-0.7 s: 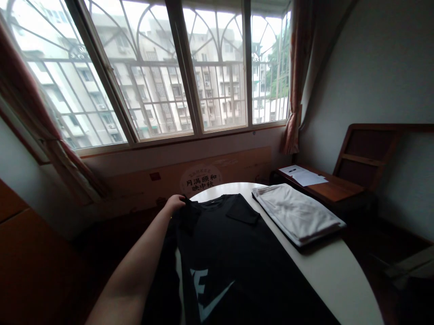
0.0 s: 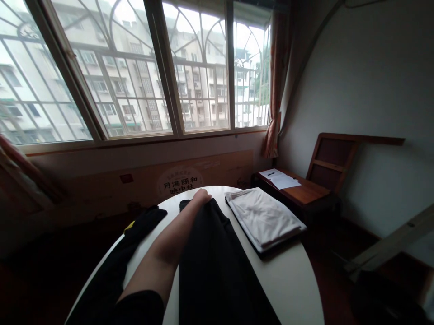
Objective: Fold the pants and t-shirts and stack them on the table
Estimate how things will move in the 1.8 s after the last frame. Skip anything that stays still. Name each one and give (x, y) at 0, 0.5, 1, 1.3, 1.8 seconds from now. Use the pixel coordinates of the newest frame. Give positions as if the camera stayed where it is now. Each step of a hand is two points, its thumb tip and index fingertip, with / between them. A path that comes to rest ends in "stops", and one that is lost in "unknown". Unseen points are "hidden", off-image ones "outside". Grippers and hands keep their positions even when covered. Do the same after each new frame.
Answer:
black Nike t-shirt: (214, 257) (215, 258) (220, 262) (223, 284) (229, 303)
left hand: (211, 196)/(208, 194) (223, 199)/(219, 197) (255, 296)/(255, 272) outside/(284, 321) outside

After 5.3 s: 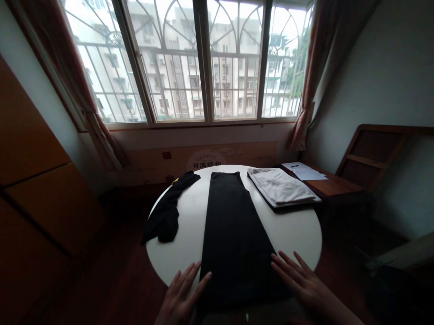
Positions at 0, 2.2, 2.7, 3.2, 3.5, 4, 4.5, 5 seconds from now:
black Nike t-shirt: (234, 230) (234, 230) (239, 241) (246, 260) (242, 250) (237, 243) stops
right hand: (289, 305)/(272, 268) (293, 301)/(280, 283) unknown

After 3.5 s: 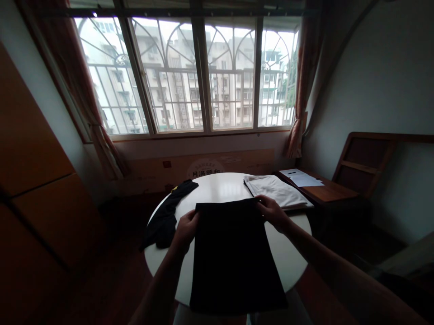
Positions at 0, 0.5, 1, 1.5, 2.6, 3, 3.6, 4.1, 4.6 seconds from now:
black Nike t-shirt: (234, 253) (233, 248) (230, 223) stops
left hand: (205, 209)/(206, 212) (209, 210)/(208, 214) (222, 231)/(219, 220) (229, 267)/(221, 244) (225, 225)/(217, 215) (223, 219)/(217, 210) (222, 202)/(217, 196) (221, 202)/(216, 195) (226, 207)/(221, 200)
right hand: (252, 201)/(251, 203) (244, 206)/(242, 204) (233, 225)/(231, 209) (230, 234)/(230, 221) (234, 251)/(229, 236) (226, 222)/(229, 211) (225, 201)/(229, 194) stops

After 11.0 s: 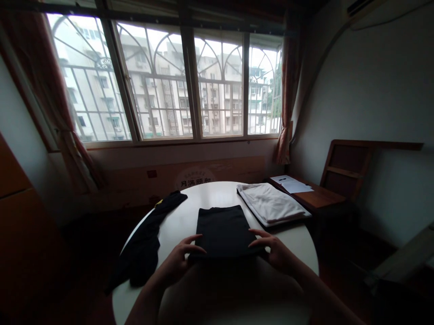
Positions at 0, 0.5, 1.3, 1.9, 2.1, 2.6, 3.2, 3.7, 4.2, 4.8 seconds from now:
black Nike t-shirt: (223, 234) (249, 231) (267, 166) (272, 192) (274, 195) (270, 199) stops
black garment with yellow tag: (143, 244) (143, 244) (143, 244) (143, 244) (143, 244) (143, 244) (143, 244) (145, 244) (220, 245) (241, 254)
left hand: (198, 261)/(205, 256) (222, 222)/(225, 223) (255, 164)/(256, 163) (267, 202)/(274, 200) (270, 217)/(275, 215) (232, 231)/(228, 218) (207, 227)/(202, 217) (162, 226)/(159, 224) (234, 249)/(234, 243) (216, 225)/(218, 226)
right hand: (258, 253)/(249, 250) (287, 212)/(280, 207) (291, 161)/(288, 160) (304, 205)/(294, 203) (308, 208)/(296, 204) (269, 194)/(261, 184) (227, 224)/(220, 214) (229, 222)/(224, 214) (230, 218)/(226, 212) (232, 221)/(235, 210)

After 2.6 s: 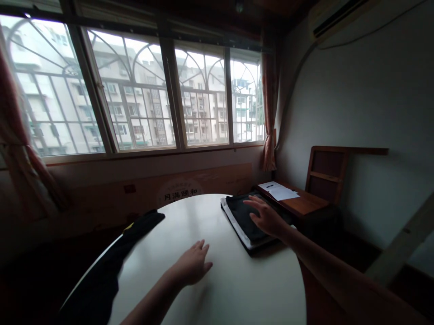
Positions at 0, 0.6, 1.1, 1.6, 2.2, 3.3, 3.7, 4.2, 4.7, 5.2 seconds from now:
black garment with yellow tag: (105, 274) (105, 274) (101, 291) (194, 283) (221, 289) (211, 289) (205, 282) (195, 285) (196, 308) (196, 292)
left hand: (210, 264)/(208, 244) (182, 259)/(178, 244) (125, 264)/(123, 261) (209, 292)/(211, 281) (192, 256)/(196, 257) unknown
right hand: (251, 214)/(243, 203) (206, 253)/(199, 240) (208, 250)/(203, 240) (210, 245)/(206, 236) (212, 247)/(217, 232) (204, 257)/(205, 227) (216, 229)/(217, 236) (220, 224)/(217, 233) (210, 253)/(208, 248) (209, 253)/(205, 251)

